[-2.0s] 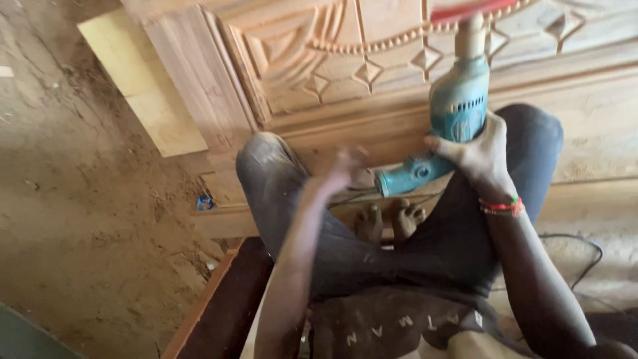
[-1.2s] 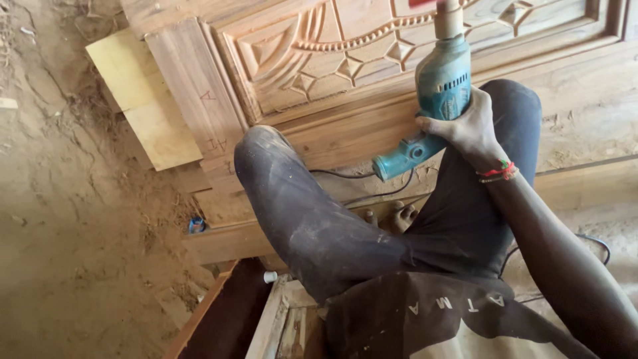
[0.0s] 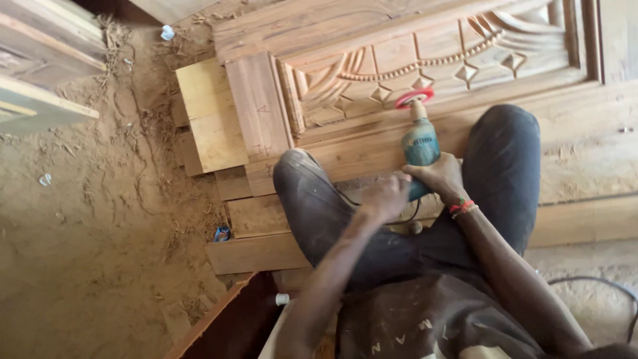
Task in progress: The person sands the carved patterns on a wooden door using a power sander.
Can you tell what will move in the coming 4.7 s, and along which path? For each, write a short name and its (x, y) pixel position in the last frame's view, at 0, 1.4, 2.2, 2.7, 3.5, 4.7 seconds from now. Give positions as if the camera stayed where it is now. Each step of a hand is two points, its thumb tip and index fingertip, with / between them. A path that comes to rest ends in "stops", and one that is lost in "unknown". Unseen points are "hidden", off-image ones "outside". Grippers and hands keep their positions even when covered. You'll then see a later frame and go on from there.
teal power sander with red disc: (421, 147) (397, 140) (375, 141) (372, 139) (358, 142) (343, 132)
left hand: (408, 175)/(398, 185) (401, 174)/(382, 186) (387, 173)/(373, 187) (385, 170)/(371, 172) (372, 174)/(361, 185) (359, 163)/(351, 175)
right hand: (407, 167)/(423, 168) (384, 162)/(400, 168) (374, 164)/(392, 162) (373, 163)/(384, 155) (360, 167)/(370, 157) (347, 157)/(360, 145)

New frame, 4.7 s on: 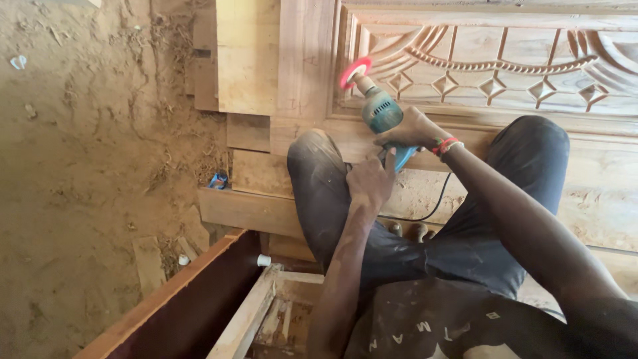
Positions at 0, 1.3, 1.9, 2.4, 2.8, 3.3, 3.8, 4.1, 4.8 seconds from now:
teal power sander with red disc: (382, 113) (402, 95) (402, 99) (445, 102) (386, 110) (408, 111) (417, 121) (407, 119) (432, 119)
left hand: (393, 151)/(374, 161) (403, 129)/(383, 144) (404, 134)/(382, 149) (440, 138)/(416, 150) (395, 146)/(376, 164) (411, 148)/(388, 158) (417, 156)/(396, 171) (402, 153)/(381, 164) (424, 151)/(400, 173)
right hand: (379, 141)/(393, 132) (392, 118)/(405, 122) (391, 124)/(405, 127) (427, 125)/(437, 130) (382, 136)/(395, 134) (399, 136)/(415, 139) (404, 146)/(418, 149) (390, 141)/(405, 147) (415, 139)/(426, 144)

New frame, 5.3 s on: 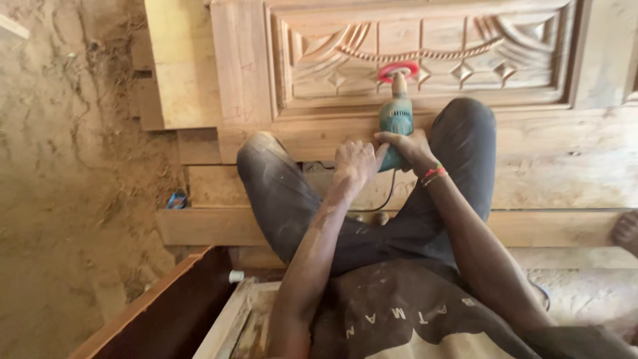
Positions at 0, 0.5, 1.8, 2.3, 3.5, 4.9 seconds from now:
teal power sander with red disc: (397, 119) (389, 130) (380, 111) (398, 111) (417, 116) (387, 116)
left hand: (388, 147)/(366, 157) (382, 159)/(360, 169) (367, 124)/(362, 123) (387, 129)/(366, 154) (397, 148)/(384, 157) (376, 183)/(364, 147)
right hand: (377, 137)/(387, 146) (375, 150)/(385, 160) (398, 103)/(370, 123) (417, 104)/(392, 126) (396, 128)/(411, 124) (369, 129)/(389, 124)

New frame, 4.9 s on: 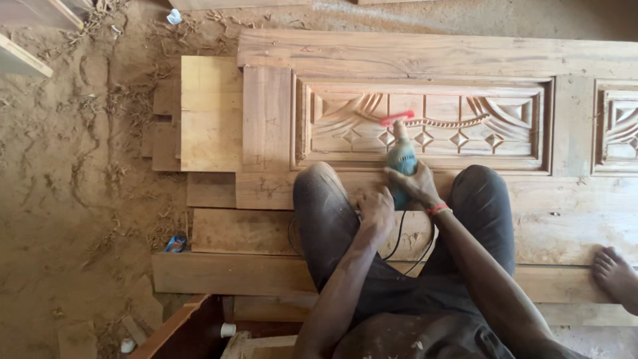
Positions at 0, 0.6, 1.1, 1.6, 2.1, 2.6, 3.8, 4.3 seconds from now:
teal power sander with red disc: (402, 160) (427, 159) (425, 157) (427, 163) (416, 161) (403, 156) (392, 144) (391, 143)
left hand: (394, 221)/(381, 188) (396, 205)/(395, 186) (393, 202)/(393, 187) (399, 201)/(397, 189) (392, 204)/(390, 192) (382, 204)/(378, 192) (381, 202)/(373, 186) (385, 206)/(372, 188)
right hand: (388, 171)/(402, 167) (409, 174)/(425, 168) (409, 172)/(431, 167) (411, 175)/(425, 171) (401, 177)/(417, 172) (389, 172)/(409, 167) (383, 163)/(403, 155) (381, 165)/(402, 151)

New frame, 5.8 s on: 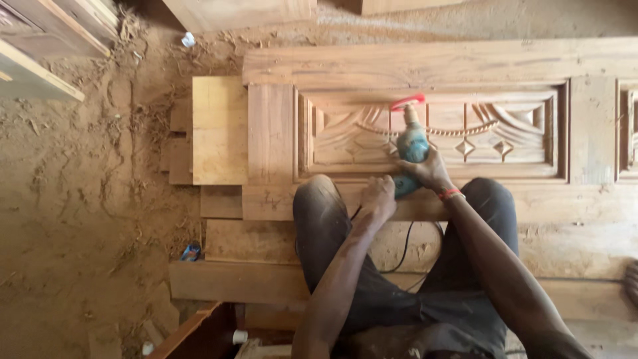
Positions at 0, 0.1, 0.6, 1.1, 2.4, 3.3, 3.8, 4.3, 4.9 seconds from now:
teal power sander with red disc: (413, 145) (415, 141) (397, 138) (397, 136) (422, 143) (432, 144) (418, 139) (478, 136) (469, 143)
left hand: (387, 199)/(385, 185) (391, 194)/(389, 181) (368, 191)/(367, 177) (370, 183)/(367, 168) (388, 191)/(386, 176) (409, 187)/(403, 174) (400, 195)/(398, 180) (452, 182)/(447, 169) (444, 192)/(437, 180)
right hand: (399, 162)/(412, 147) (403, 157)/(416, 153) (384, 155)/(400, 145) (388, 152)/(402, 142) (407, 158)/(427, 155) (419, 158)/(443, 150) (406, 160)/(429, 148) (465, 150)/(476, 159) (455, 160)/(469, 159)

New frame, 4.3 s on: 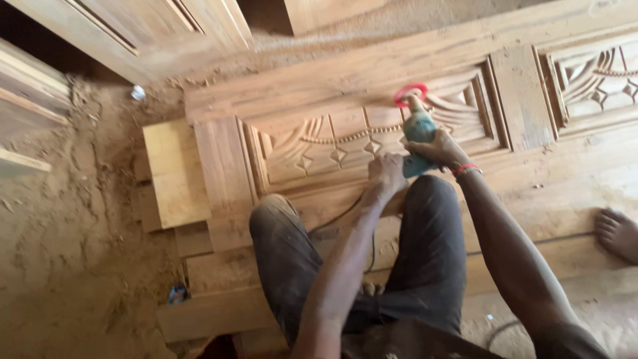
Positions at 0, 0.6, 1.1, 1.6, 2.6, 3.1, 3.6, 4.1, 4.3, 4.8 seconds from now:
teal power sander with red disc: (419, 130) (412, 138) (410, 152) (388, 156) (365, 184) (374, 185) (355, 185) (364, 194) (354, 193) (344, 185)
left hand: (406, 178)/(400, 167) (399, 191)/(392, 180) (387, 194)/(380, 183) (371, 213)/(366, 203) (347, 238)/(346, 230) (353, 236)/(352, 226) (347, 240)/(344, 228) (355, 249)/(353, 238) (358, 254)/(348, 242) (358, 244)/(348, 235)
right hand: (409, 146)/(425, 150) (402, 158)/(419, 152) (398, 164)/(413, 147) (376, 178)/(403, 161) (356, 209)/(382, 193) (360, 204)/(386, 197) (348, 207)/(371, 194) (356, 219)/(380, 204) (350, 214)/(369, 196) (347, 209)/(362, 188)

